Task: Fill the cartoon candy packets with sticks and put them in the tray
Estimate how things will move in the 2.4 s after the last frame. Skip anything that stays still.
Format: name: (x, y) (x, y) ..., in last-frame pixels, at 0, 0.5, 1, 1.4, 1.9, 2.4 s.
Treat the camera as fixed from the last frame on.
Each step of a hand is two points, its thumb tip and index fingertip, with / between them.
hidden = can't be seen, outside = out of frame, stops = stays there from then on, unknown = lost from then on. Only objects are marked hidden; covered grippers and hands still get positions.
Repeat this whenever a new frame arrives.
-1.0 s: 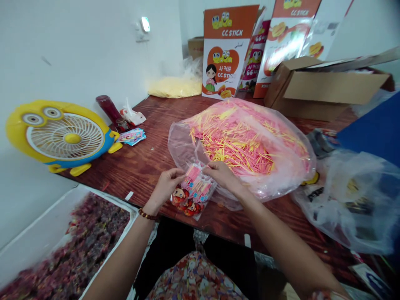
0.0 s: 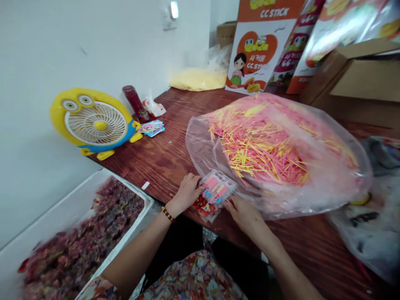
stack of filled cartoon candy packets: (212, 196) (215, 192) (218, 197) (217, 194) (198, 187) (143, 185)
left hand: (205, 186)/(205, 182) (208, 191)/(205, 185) (212, 195)/(209, 188) (212, 197)/(210, 183) (200, 190)/(197, 177) (138, 183)/(147, 179)
right hand: (224, 201)/(224, 206) (270, 163)/(270, 168) (225, 205)/(223, 205) (217, 199)/(219, 191) (202, 196)/(202, 189) unknown

